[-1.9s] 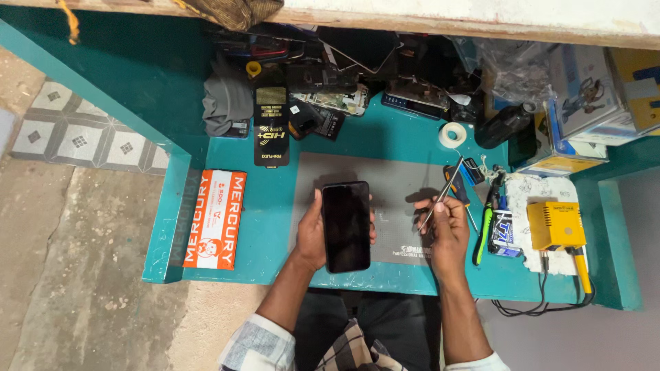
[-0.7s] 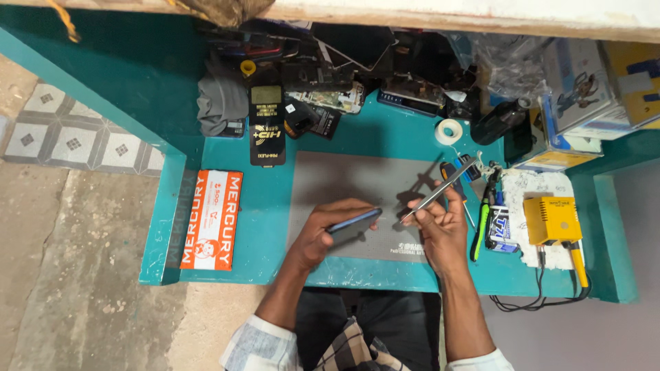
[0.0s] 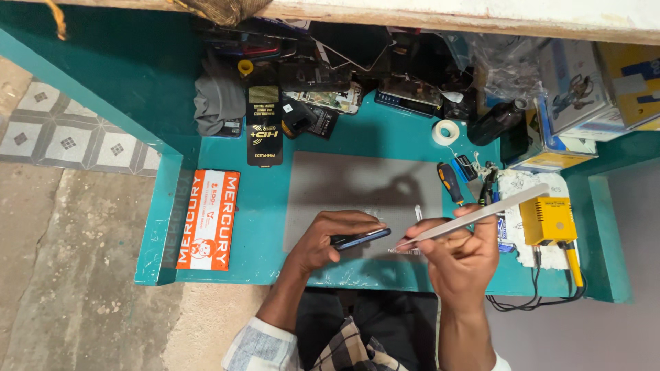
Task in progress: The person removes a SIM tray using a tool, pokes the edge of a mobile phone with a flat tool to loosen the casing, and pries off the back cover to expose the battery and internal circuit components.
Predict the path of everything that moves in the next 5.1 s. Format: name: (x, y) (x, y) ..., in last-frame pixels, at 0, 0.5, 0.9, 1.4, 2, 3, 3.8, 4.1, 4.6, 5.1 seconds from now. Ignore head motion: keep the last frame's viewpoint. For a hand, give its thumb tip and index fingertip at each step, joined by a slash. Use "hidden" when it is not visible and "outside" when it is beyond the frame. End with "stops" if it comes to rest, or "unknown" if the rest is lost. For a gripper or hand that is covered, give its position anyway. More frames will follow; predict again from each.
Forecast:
blue smartphone: (361, 239) (361, 238) (358, 239) (357, 238) (358, 235) (345, 241) (340, 221) (332, 217) stops
metal tweezers: (472, 217) (450, 214) (446, 228) (439, 232) (425, 233) (384, 197) hidden hidden (377, 191) (377, 191)
left hand: (330, 260)/(380, 228) (341, 262)/(381, 226) (340, 261)/(381, 226) (344, 259)/(381, 225) (348, 251)/(382, 222) (330, 189)/(372, 226) (265, 190)/(335, 196) (307, 215)/(314, 199) stops
right hand: (425, 240)/(458, 208) (405, 238)/(436, 211) (392, 246)/(418, 217) (388, 244)/(413, 216) (383, 238)/(390, 226) (395, 213)/(403, 206) (386, 208)/(382, 199) (376, 212)/(375, 201) (386, 205)/(380, 203) (383, 206)/(379, 206)

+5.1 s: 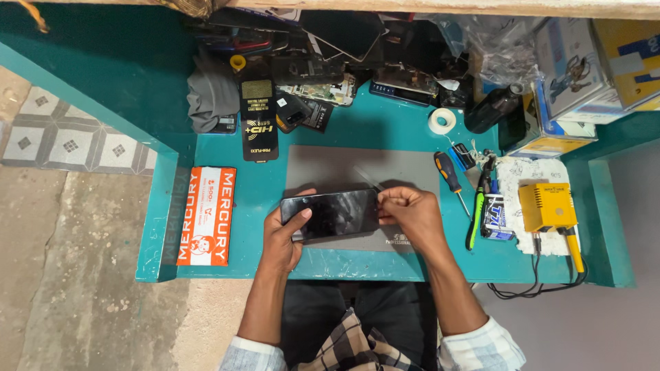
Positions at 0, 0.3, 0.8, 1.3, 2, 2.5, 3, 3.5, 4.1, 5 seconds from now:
blue smartphone: (330, 214) (328, 214) (328, 216) (326, 214) (326, 215) (323, 214) (320, 215) (330, 227) (330, 228) (319, 232)
SIM tray with card: hidden hidden hidden hidden (375, 196) (378, 196) (386, 190) (380, 182) (299, 181) (275, 201)
left hand: (310, 213)/(310, 194) (308, 213)/(309, 194) (307, 214)/(308, 194) (304, 213)/(305, 192) (304, 213)/(305, 193) (301, 212)/(302, 192) (301, 213)/(301, 194) (315, 220)/(311, 202) (329, 249)/(283, 204) (331, 257)/(293, 213)
right hand: (383, 199)/(379, 199) (382, 202)/(379, 200) (383, 201)/(379, 201) (387, 196)/(380, 199) (380, 199)/(376, 202) (392, 193)/(385, 197) (399, 187)/(392, 191) (396, 181)/(387, 183) (310, 175)/(309, 178) (279, 194)/(291, 191)

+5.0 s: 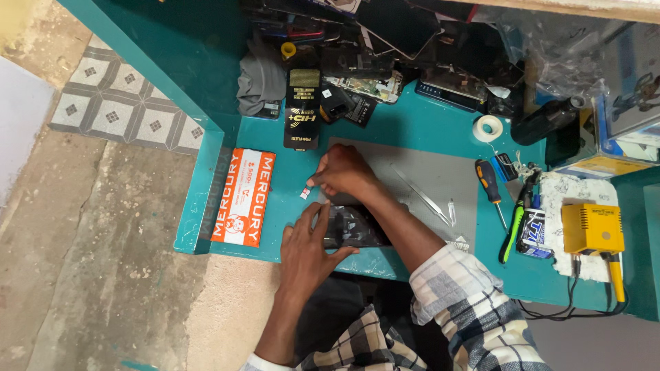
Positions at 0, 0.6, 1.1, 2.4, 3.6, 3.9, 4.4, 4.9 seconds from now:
blue smartphone: (349, 227) (366, 225) (380, 221) (399, 216) (369, 211) (365, 216) (366, 259) (352, 241)
metal tweezers: (424, 196) (424, 196) (460, 192) (476, 196) stops
left hand: (358, 254)/(325, 205) (360, 252)/(331, 204) (370, 245)/(345, 193) (362, 220)/(397, 243) (382, 243)/(378, 207) (378, 245)/(372, 207) (349, 236)/(371, 221) (329, 217)/(373, 212)
right hand: (311, 184)/(322, 182) (404, 196)/(415, 176) (447, 200)/(452, 193) (413, 233)/(421, 200) (390, 263)/(391, 236) (387, 267)/(388, 233) (406, 275)/(383, 223) (370, 183)/(357, 142)

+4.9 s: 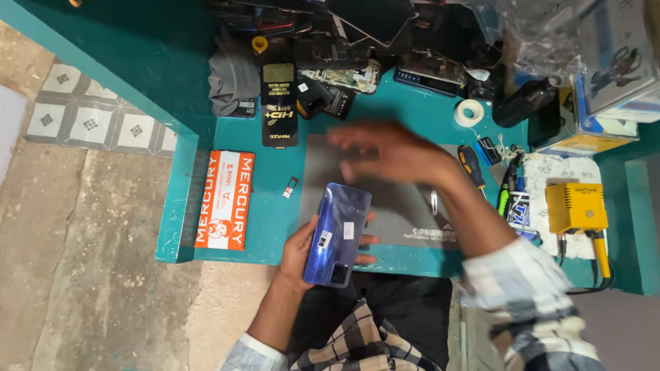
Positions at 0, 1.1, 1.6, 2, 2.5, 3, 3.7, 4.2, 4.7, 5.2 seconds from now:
blue smartphone: (337, 235) (330, 225) (327, 225) (338, 218) (346, 222) (348, 223) (367, 237) stops
black HD+ screen protector card: (279, 105) (282, 117) (337, 81) (414, 230) (408, 246) (408, 246) (427, 224) (437, 220) (439, 216) (431, 205)
left hand: (313, 213)/(358, 204) (301, 206)/(333, 194) (295, 203)/(339, 187) (305, 192)/(353, 178) (317, 195)/(367, 189) (319, 197)/(369, 192) (345, 210)/(388, 218) (353, 209)/(392, 223) (355, 207)/(395, 235) (359, 207)/(394, 223)
right hand: (351, 175)/(336, 134) (276, 107)/(302, 90) (337, 66)/(347, 40) (406, 208)/(409, 186) (395, 224)/(404, 204) (394, 222)/(399, 204) (407, 199)/(408, 193) (406, 197)/(406, 193) (404, 195)/(404, 188) (398, 192)/(397, 183)

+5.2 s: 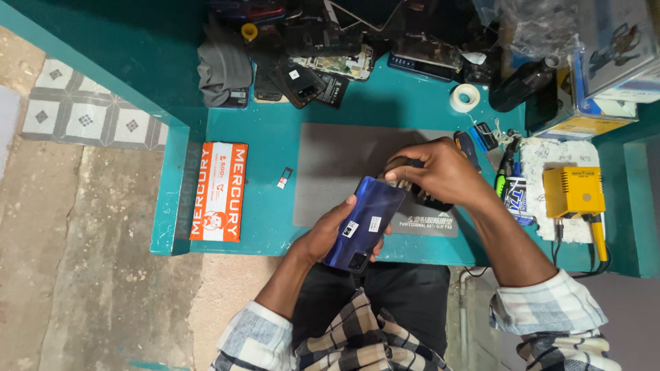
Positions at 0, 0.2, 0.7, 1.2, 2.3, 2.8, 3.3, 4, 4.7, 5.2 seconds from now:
black HD+ screen protector card: (423, 190) (421, 193) (420, 191) (419, 191) (425, 188) (432, 204) (437, 197) (440, 197) (440, 202) (434, 198)
left hand: (350, 194)/(387, 209) (348, 194)/(387, 211) (352, 193)/(389, 211) (354, 194)/(387, 210) (359, 193)/(390, 217) (360, 194)/(390, 219) (366, 195)/(387, 223) (373, 201)/(388, 227) (376, 201)/(390, 232) (361, 192)/(395, 217)
right hand: (390, 177)/(389, 169) (385, 176)/(385, 169) (381, 175)/(382, 169) (383, 175)/(383, 168) (387, 180)/(386, 170) (398, 182)/(398, 175) (403, 175)/(404, 168) (404, 194)/(401, 183) (401, 192)/(398, 185) (393, 186)/(392, 175)

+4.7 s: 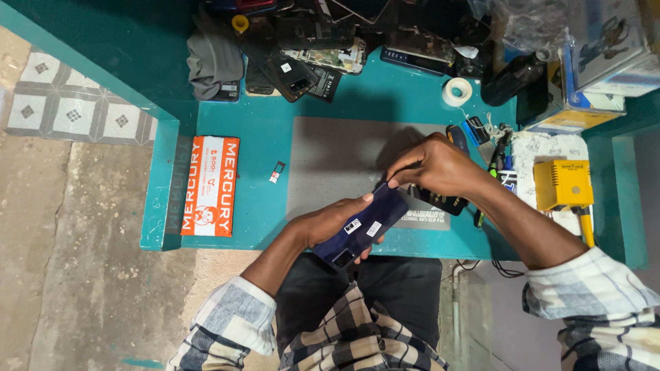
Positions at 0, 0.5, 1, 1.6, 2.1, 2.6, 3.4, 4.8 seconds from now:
blue smartphone: (363, 225) (360, 219) (344, 196) (343, 185) (347, 183) (339, 180) stops
black HD+ screen protector card: (433, 194) (427, 190) (413, 223) (415, 245) (420, 255) (407, 267) (392, 273) (363, 276)
left hand: (369, 193)/(383, 225) (355, 184)/(388, 210) (322, 163)/(369, 179) (310, 158)/(360, 161) (319, 156)/(366, 163) (307, 160)/(355, 162) (301, 164)/(343, 152) (302, 165)/(353, 158)
right hand: (394, 184)/(392, 177) (386, 178)/(386, 167) (373, 200)/(380, 192) (374, 222)/(376, 215) (375, 228)/(378, 221) (371, 222)/(378, 223) (380, 227)/(387, 215) (352, 224)/(379, 211)

